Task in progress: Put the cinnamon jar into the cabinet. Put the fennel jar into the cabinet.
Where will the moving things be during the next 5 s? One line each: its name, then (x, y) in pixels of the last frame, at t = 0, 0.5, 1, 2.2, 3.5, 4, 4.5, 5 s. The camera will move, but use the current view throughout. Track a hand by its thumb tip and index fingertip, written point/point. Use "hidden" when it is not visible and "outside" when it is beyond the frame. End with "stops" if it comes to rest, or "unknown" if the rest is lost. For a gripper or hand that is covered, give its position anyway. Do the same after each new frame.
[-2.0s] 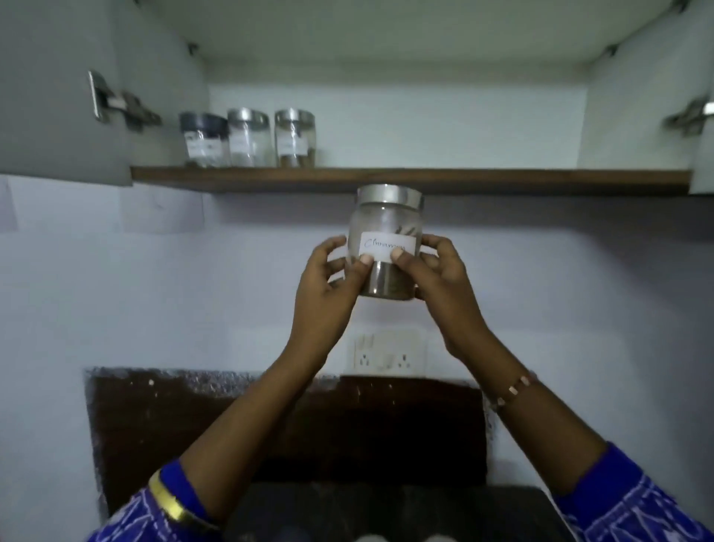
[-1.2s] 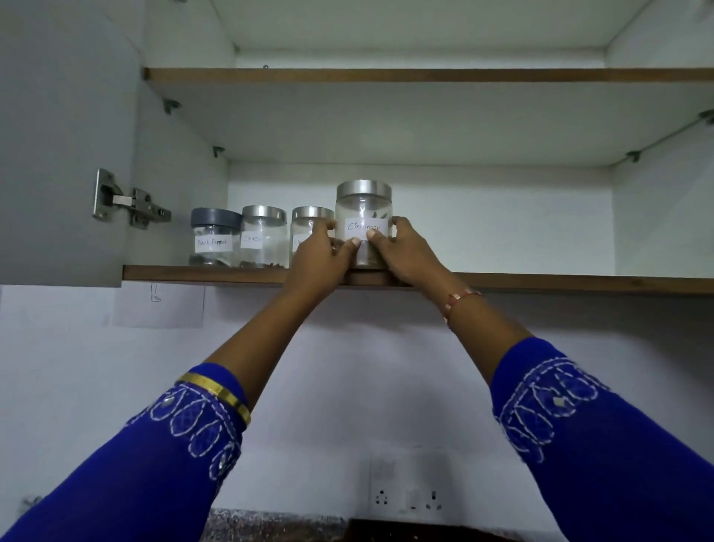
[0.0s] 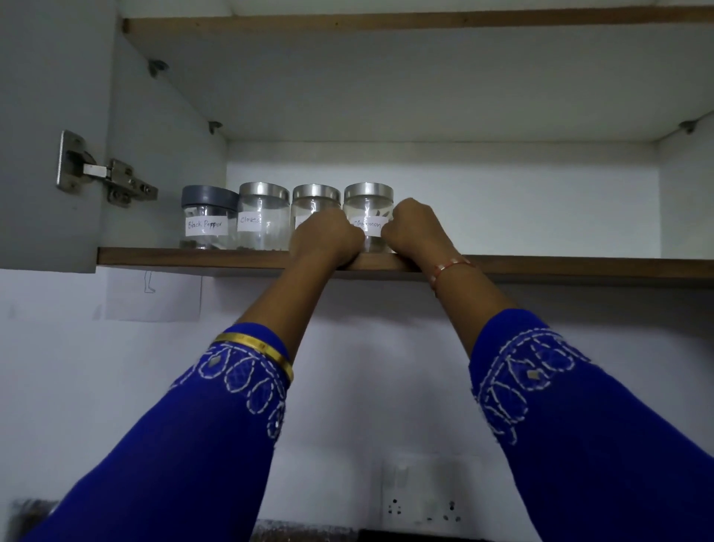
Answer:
fennel jar with silver lid: hidden hidden hidden outside hidden hidden hidden (438, 505)
left hand: (347, 228)/(346, 236) (356, 319)/(345, 282) outside/(338, 533) outside unknown
right hand: (392, 227)/(392, 238) (395, 320)/(404, 267) outside/(396, 511) outside unknown

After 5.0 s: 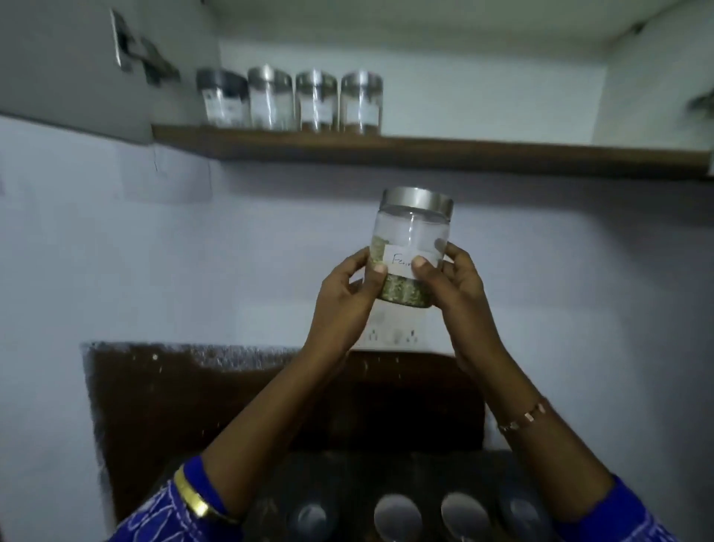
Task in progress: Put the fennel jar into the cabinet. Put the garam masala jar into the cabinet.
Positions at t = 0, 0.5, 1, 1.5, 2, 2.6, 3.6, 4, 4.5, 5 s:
fennel jar with silver lid: (409, 247) (419, 74) (412, 97) (411, 109) stops
garam masala jar with grey lid: (314, 523) hidden hidden hidden hidden hidden (311, 537) (309, 535) outside outside
left hand: (380, 261)/(377, 244) (399, 83)/(393, 71) (403, 105)/(392, 98) (399, 134)/(397, 138) (407, 138)/(401, 144) (400, 142)/(395, 132) (296, 517)/(294, 496) outside/(280, 516) outside outside
right hand: (418, 256)/(429, 236) (427, 67)/(442, 44) (419, 98)/(428, 93) (432, 124)/(437, 122) (437, 130)/(438, 130) (430, 136)/(434, 140) outside/(328, 499) outside/(317, 535) outside (378, 524)/(381, 518)

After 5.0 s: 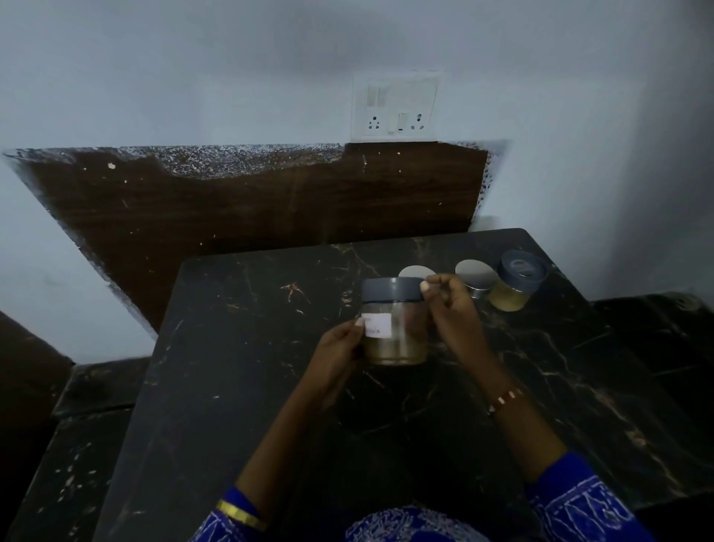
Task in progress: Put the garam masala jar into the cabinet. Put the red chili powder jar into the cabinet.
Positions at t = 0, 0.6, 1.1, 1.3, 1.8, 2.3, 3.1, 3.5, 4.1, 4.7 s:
garam masala jar with grey lid: (394, 321) (394, 306) (461, 236) (530, 131) outside outside outside outside stops
red chili powder jar with silver lid: (416, 275) (416, 275) (416, 275) (416, 275) (416, 275) (416, 275) (416, 275) (416, 275) (416, 275) (424, 298)
left hand: (359, 324)/(379, 323) (356, 320)/(359, 295) (422, 254)/(419, 226) (487, 163)/(481, 126) outside outside outside outside (526, 148)/(518, 121) (427, 300)/(417, 285)
right hand: (424, 280)/(424, 277) (405, 310)/(399, 296) (470, 250)/(470, 217) (540, 149)/(549, 116) outside outside outside outside (526, 169)/(529, 132) (423, 305)/(418, 267)

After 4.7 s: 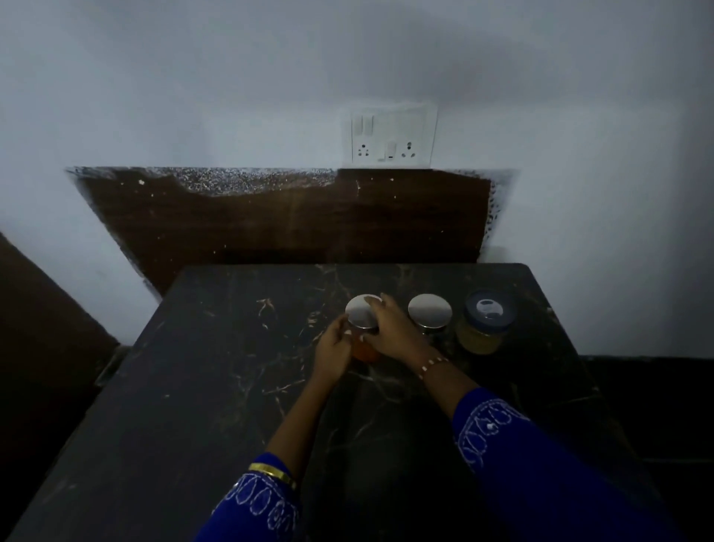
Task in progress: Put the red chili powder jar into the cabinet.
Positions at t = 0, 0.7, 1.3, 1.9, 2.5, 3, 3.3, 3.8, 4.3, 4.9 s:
red chili powder jar with silver lid: (364, 329) (364, 362) (395, 354) (383, 347) (460, 231) outside outside outside outside outside
left hand: (352, 331)/(352, 315) (328, 349)/(335, 341) (359, 359)/(371, 343) (347, 363)/(360, 348) (440, 252)/(429, 227) outside outside outside outside outside
right hand: (359, 335)/(366, 295) (357, 357)/(376, 323) (400, 344)/(410, 332) (402, 329)/(398, 325) (457, 221)/(459, 207) outside outside outside outside outside

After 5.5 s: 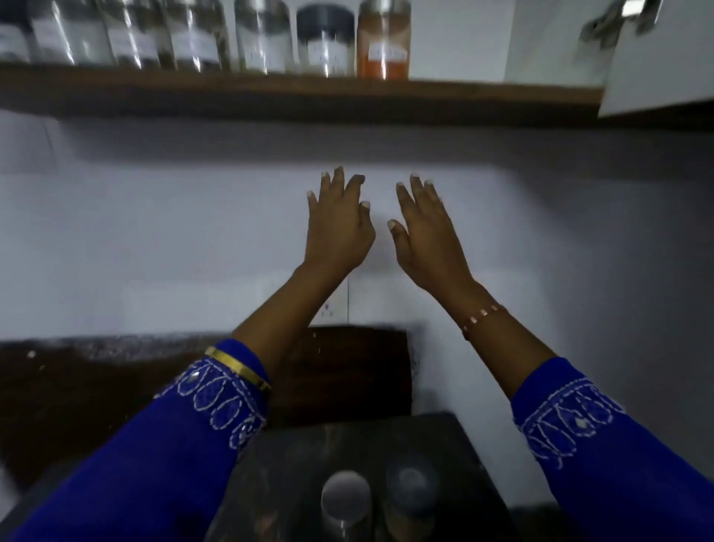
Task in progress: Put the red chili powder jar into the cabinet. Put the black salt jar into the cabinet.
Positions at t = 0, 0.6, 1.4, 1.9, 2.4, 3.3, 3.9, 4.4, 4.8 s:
clear black salt jar with silver lid: (346, 505) (346, 505) outside outside (370, 538) outside (372, 399) (424, 69) outside
left hand: (363, 200)/(361, 171) (322, 465)/(325, 441) (313, 534)/(320, 515) (315, 525)/(335, 537) (332, 531)/(349, 521) (338, 539)/(349, 518) (337, 399)/(357, 393) (377, 68)/(390, 68) outside
right hand: (389, 218)/(400, 180) (339, 486)/(352, 444) outside/(355, 498) (361, 513)/(374, 487) (387, 513)/(383, 502) (406, 515)/(383, 507) (404, 373)/(387, 382) (419, 67)/(438, 64) outside

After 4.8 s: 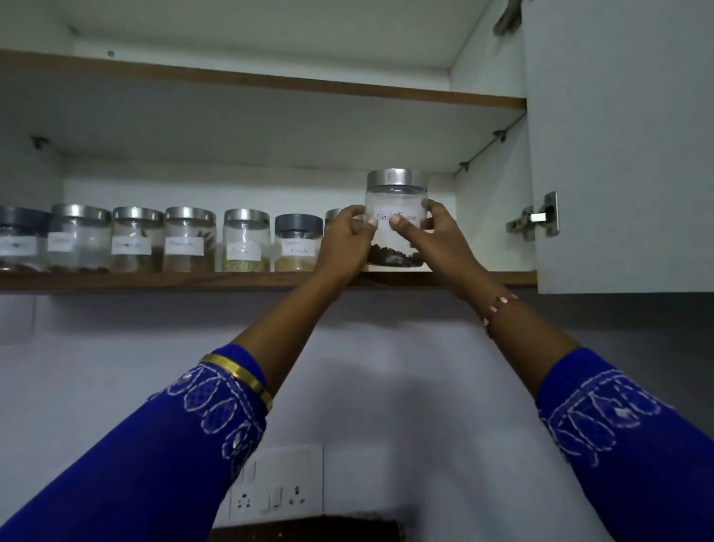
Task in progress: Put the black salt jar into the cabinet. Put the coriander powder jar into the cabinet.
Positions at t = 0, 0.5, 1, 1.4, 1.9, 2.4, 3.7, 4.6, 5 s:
clear black salt jar with silver lid: (396, 219) (399, 234) (397, 240) (399, 242) (397, 251) stops
left hand: (374, 215)/(366, 205) (392, 260)/(386, 238) (382, 261)/(376, 243) (378, 257)/(378, 250) (379, 367)/(383, 338) outside outside outside outside
right hand: (392, 211)/(411, 197) (401, 231)/(419, 223) (410, 255)/(415, 256) (416, 255)/(415, 253) (424, 384)/(427, 347) outside outside outside outside

